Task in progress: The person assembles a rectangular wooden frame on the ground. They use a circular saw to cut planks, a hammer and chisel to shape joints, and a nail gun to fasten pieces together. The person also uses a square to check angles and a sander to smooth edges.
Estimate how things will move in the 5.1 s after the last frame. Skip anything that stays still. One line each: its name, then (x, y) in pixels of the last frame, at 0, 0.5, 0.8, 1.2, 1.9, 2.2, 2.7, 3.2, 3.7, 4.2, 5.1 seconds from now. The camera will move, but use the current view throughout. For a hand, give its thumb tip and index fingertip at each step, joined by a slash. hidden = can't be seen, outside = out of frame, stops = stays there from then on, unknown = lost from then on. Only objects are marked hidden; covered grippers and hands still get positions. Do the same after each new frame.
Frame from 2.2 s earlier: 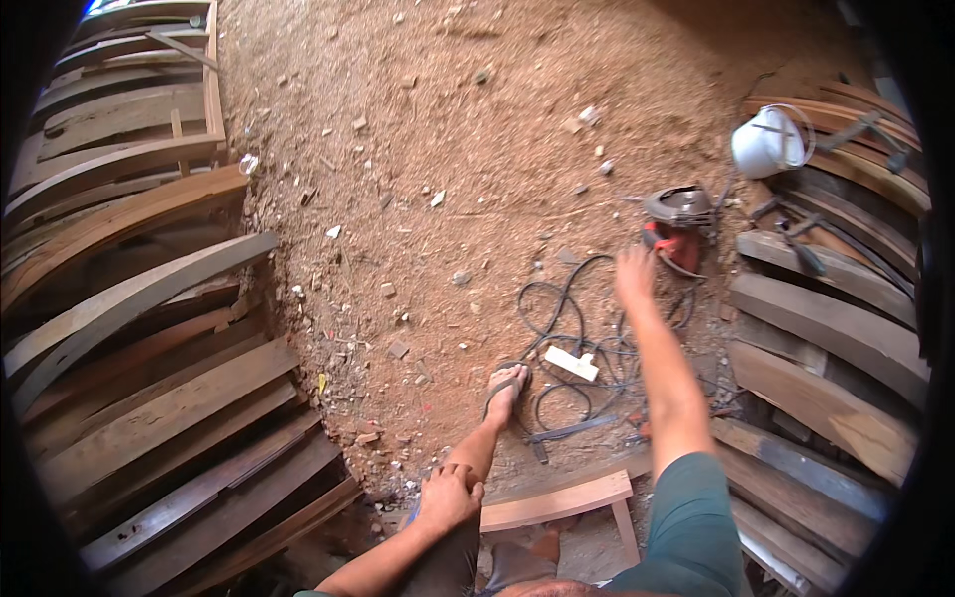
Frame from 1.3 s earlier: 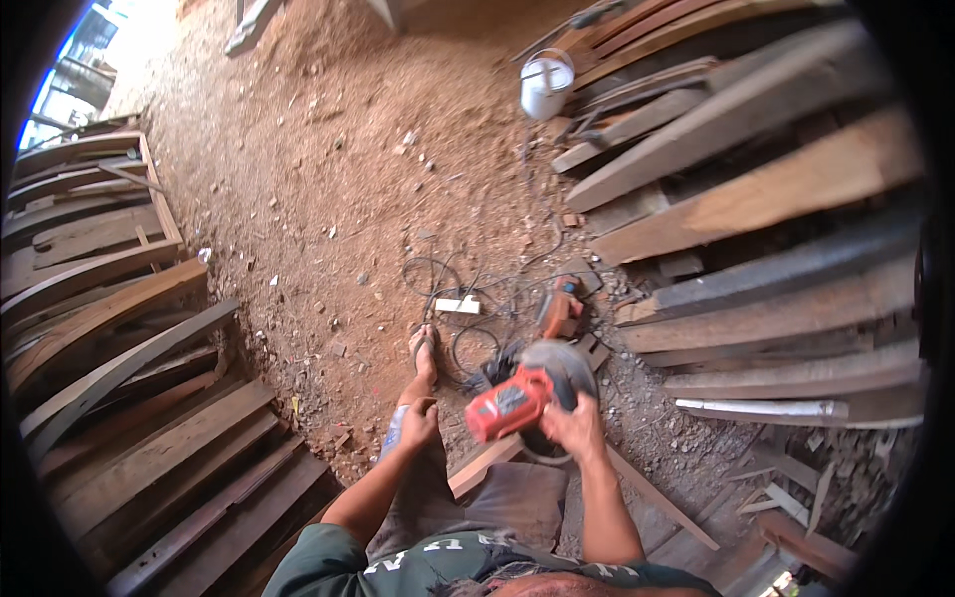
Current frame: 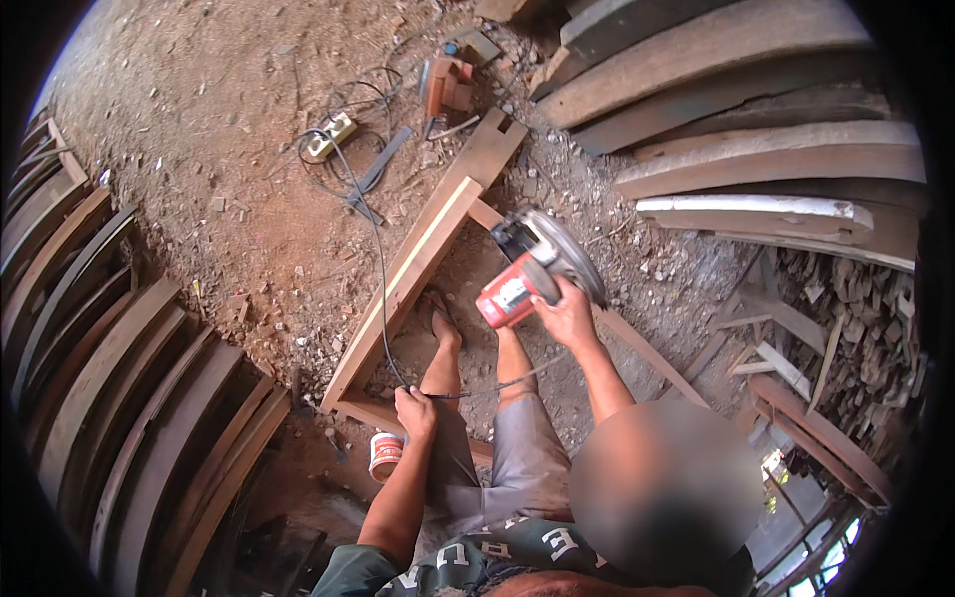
red circular saw: (537, 272) (492, 228) (489, 228) (488, 226) (481, 221) (477, 220) (465, 212) (476, 223) (418, 280) (267, 445) (318, 421)
black saw power cord: (403, 381) (395, 383) (395, 383) (392, 382) (388, 383) (385, 383) (389, 382) (415, 385) (479, 358) (478, 337) (352, 255)
left hand: (412, 387)/(409, 393) (412, 385)/(410, 392) (413, 384)/(412, 392) (412, 385)/(410, 391) (407, 384)/(406, 390) (404, 383)/(404, 389) (407, 381)/(406, 388) (426, 386)/(422, 388) (475, 376)/(460, 363) (442, 374)/(433, 360) (349, 296)/(352, 282)
right hand: (535, 298)/(541, 280) (482, 264)/(487, 251) (475, 266)/(474, 252) (473, 264)/(473, 252) (461, 256)/(464, 245) (458, 255)/(461, 243) (444, 248)/(449, 229) (477, 253)/(480, 232) (489, 315)/(461, 288) (298, 453)/(283, 448) (324, 418)/(329, 419)

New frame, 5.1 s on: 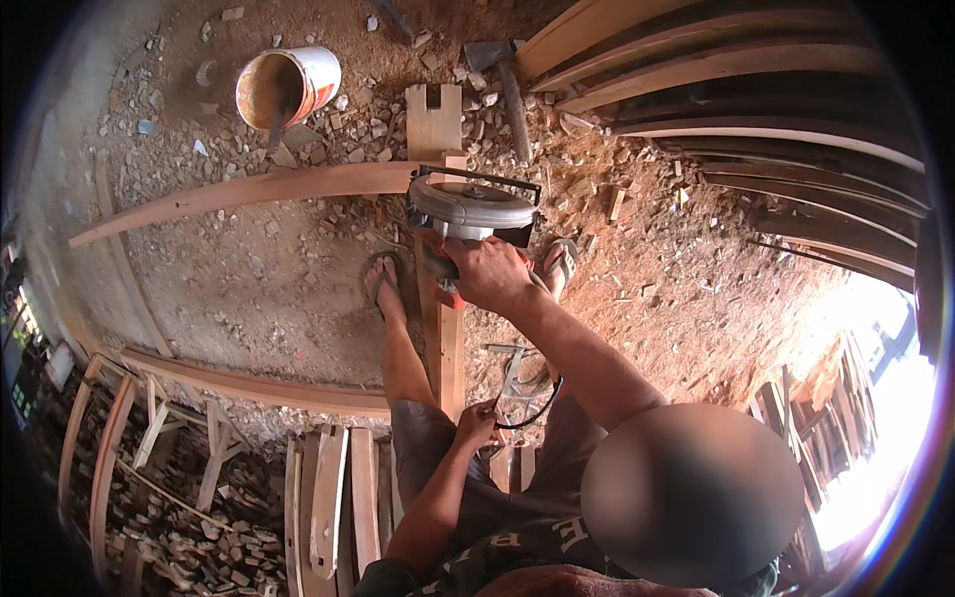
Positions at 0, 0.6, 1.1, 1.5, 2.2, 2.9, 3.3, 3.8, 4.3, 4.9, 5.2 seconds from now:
red circular saw: (469, 218) (457, 194) (457, 191) (457, 191) (463, 187) (530, 201) (683, 238) (674, 225) stops
black saw power cord: (504, 425) (504, 425) (504, 422) (503, 424) (506, 420) (511, 403) (626, 284) stops
wooden-handled hatchet: (506, 82) (506, 82) (506, 82) (506, 82) (506, 82) (506, 82) (506, 82) (506, 82) (506, 82) (521, 95) (589, 226)
wide chisel with wooden handle: (391, 15) (391, 15) (391, 15) (391, 15) (391, 15) (391, 15) (391, 15) (391, 15) (391, 15) (398, 40) (435, 55)
left hand: (495, 412)/(496, 402) (497, 415)/(500, 406) (496, 413)/(500, 405) (496, 410)/(499, 403) (496, 407)/(502, 407) (495, 410)/(499, 404) (504, 381)/(504, 358) (498, 382)/(494, 365) (428, 234)/(430, 215) (409, 54)/(420, 42) (443, 69)/(432, 44)
right hand: (465, 273)/(453, 251) (448, 263)/(450, 239) (456, 258)/(451, 238) (463, 254)/(453, 240) (469, 252)/(457, 236) (494, 265)/(480, 235) (647, 265)/(656, 245) (632, 219)/(637, 212) (590, 202)/(606, 184) (524, 153)/(535, 151) (555, 287)/(557, 274)

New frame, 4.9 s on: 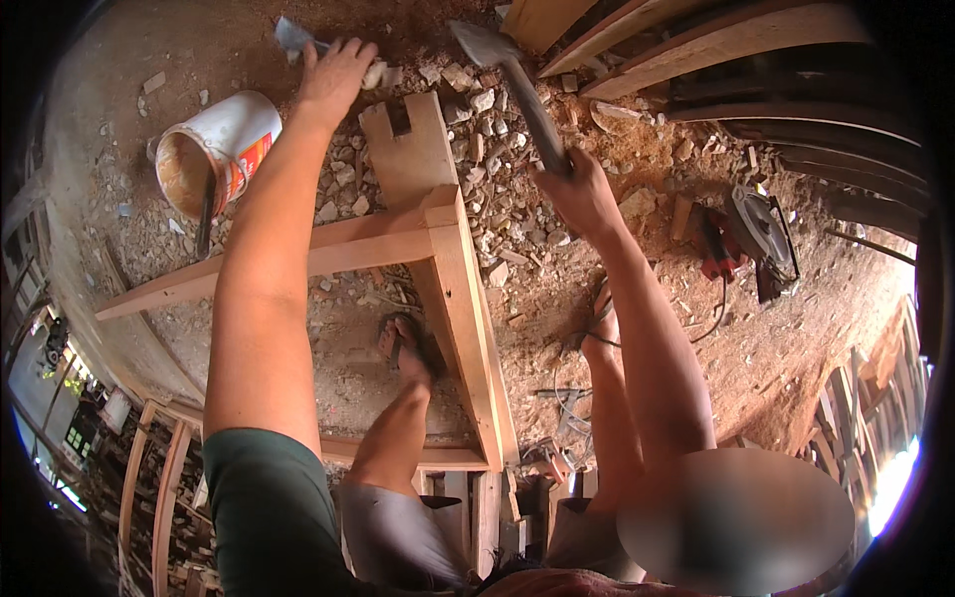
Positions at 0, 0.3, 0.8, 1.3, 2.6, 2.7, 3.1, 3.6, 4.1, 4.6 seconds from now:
wooden-handled hatchet: (519, 90) (653, 359) (601, 460) (589, 461) (478, 199) (576, 68) (482, 190) (378, 193) (601, 444) (517, 505)
wide chisel with wooden handle: (325, 52) (329, 71) (324, 209) (352, 176) (412, 183) (392, 177) (427, 175) (433, 184) (389, 317) (457, 323)
left hand: (353, 65)/(365, 44) (366, 85)/(341, 50) (371, 126)/(360, 140) (409, 151)/(396, 134) (467, 189)/(460, 149) (461, 185)/(453, 159) (474, 186)/(472, 152) (486, 194)/(481, 170) (408, 316)/(399, 287) (454, 329)/(468, 328)
right hand: (543, 177)/(561, 167) (597, 407)/(602, 382) (569, 452)/(578, 448) (567, 453)/(578, 448) (547, 268)/(558, 176) (703, 216)/(696, 93) (551, 267)/(565, 213) (485, 225)/(515, 190) (556, 453)/(571, 437) (475, 502)/(486, 497)

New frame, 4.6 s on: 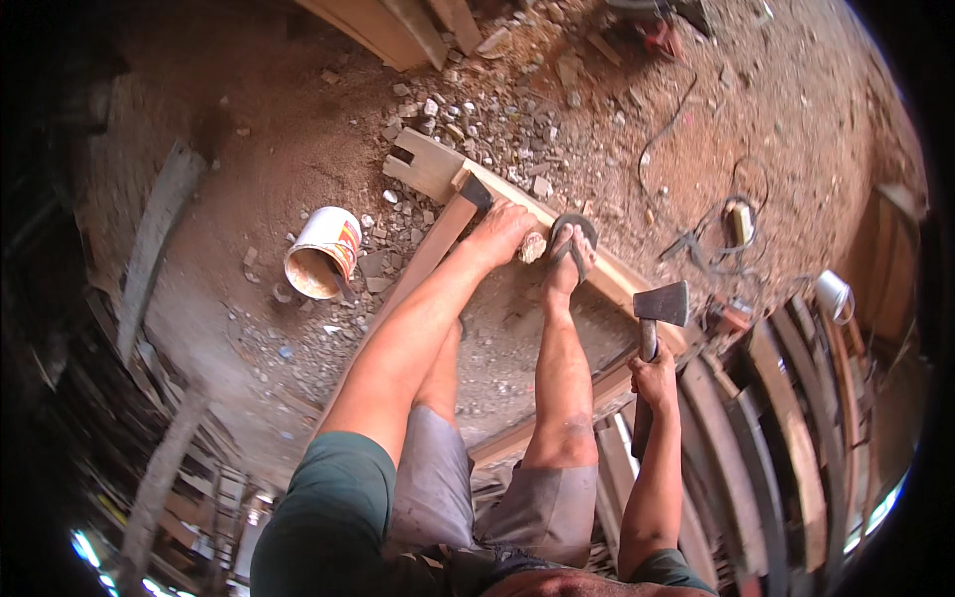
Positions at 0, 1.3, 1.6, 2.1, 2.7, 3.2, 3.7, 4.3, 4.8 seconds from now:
wooden-handled hatchet: (651, 328) (635, 328) (696, 340) (632, 316) (582, 402) (619, 493) (635, 473) (633, 470) (709, 493)
wide chisel with wooden handle: (504, 221) (511, 207) (495, 204) (486, 207) (422, 251) (600, 410) (678, 415) (692, 377) (694, 371)
left hand: (521, 234)/(528, 226) (516, 223)/(526, 208) (509, 219)/(516, 201) (495, 218)/(502, 205) (421, 263)/(436, 253) (598, 418)/(613, 414) (672, 425)/(680, 422) (688, 384)/(698, 381) (696, 377)/(701, 374)
right hand: (633, 357)/(641, 349) (557, 251)/(573, 244) (672, 331)/(673, 333) (585, 306)/(594, 301) (552, 426)/(566, 406) (599, 503)/(608, 493) (619, 485)/(622, 481) (622, 477)/(623, 475) (702, 487)/(700, 487)

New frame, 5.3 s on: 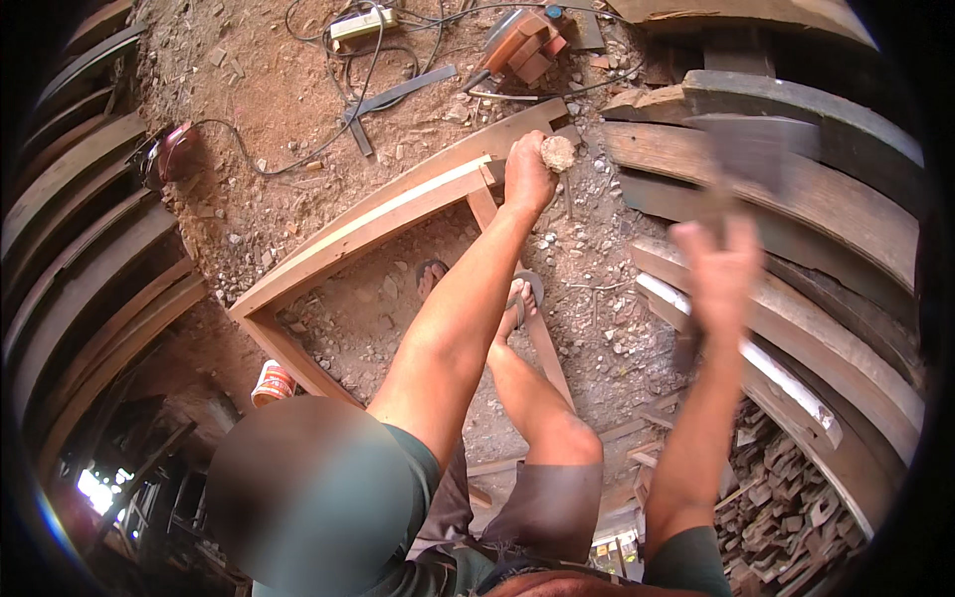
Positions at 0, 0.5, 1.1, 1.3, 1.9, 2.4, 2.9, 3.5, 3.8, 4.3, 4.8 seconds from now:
wooden-handled hatchet: (727, 191) (670, 186) (655, 304) (689, 356) (694, 278) (560, 168) (412, 211) (472, 185) (612, 169) (604, 149) (604, 146)
wide chisel with wooden handle: (537, 158) (535, 162) (446, 225) (408, 230) (443, 211) (455, 195) (449, 197) (518, 192) (572, 201) (589, 199) (589, 199)
left hand: (556, 157)/(551, 149) (551, 158)/(546, 153) (476, 231)/(469, 219) (395, 206)/(400, 206) (436, 201)/(428, 201) (451, 182)/(446, 184) (443, 182)/(437, 181) (501, 177)/(485, 177) (563, 186)/(568, 188) (608, 250)/(595, 247) (526, 327)/(510, 318)
right hand: (683, 223)/(712, 210) (634, 213)/(650, 207) (631, 335)/(643, 316) (668, 392)/(678, 378) (703, 317)/(704, 298) (591, 230)/(587, 195) (429, 202)/(426, 194) (516, 184)/(503, 172) (598, 180)/(608, 178) (605, 173)/(612, 161) (609, 180)/(617, 170)

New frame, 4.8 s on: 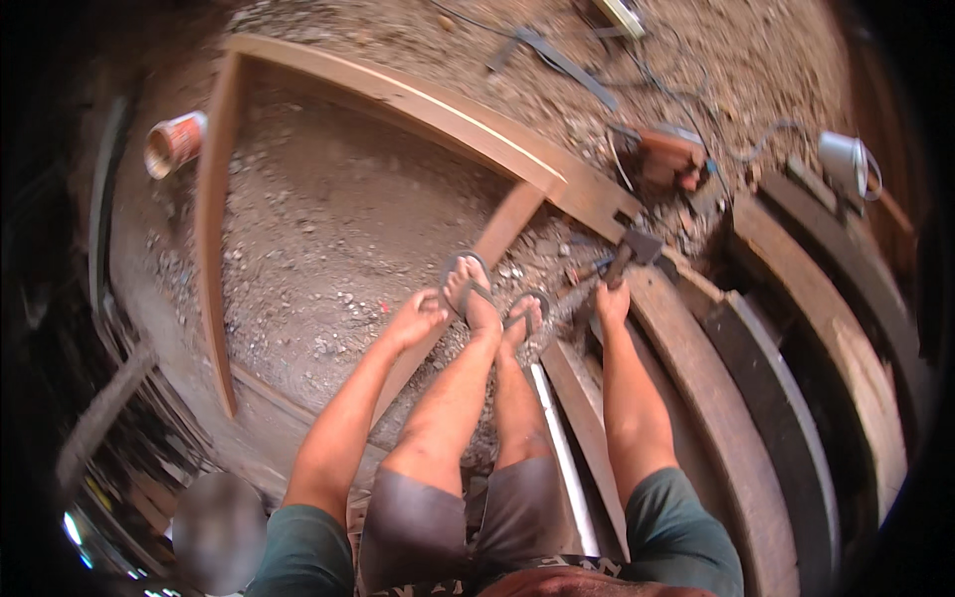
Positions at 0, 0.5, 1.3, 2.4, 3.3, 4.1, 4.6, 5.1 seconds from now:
U-shaped wooden frame: (406, 99) (406, 99) (364, 96) (70, 226) (42, 232) (44, 289) (208, 407) (165, 361)
left hand: (446, 314)/(435, 293) (407, 461)/(390, 440) (417, 488)/(409, 476) (257, 483)/(250, 464) (195, 488)/(194, 464) (200, 506)/(199, 482) (181, 510)/(185, 490) (162, 478)/(169, 462)
right hand: (599, 281)/(610, 281) (506, 341)/(512, 328) (425, 354)/(414, 343) (221, 456)/(226, 436) (133, 437)/(132, 413) (141, 467)/(139, 438) (115, 467)/(121, 443) (145, 473)/(163, 478)

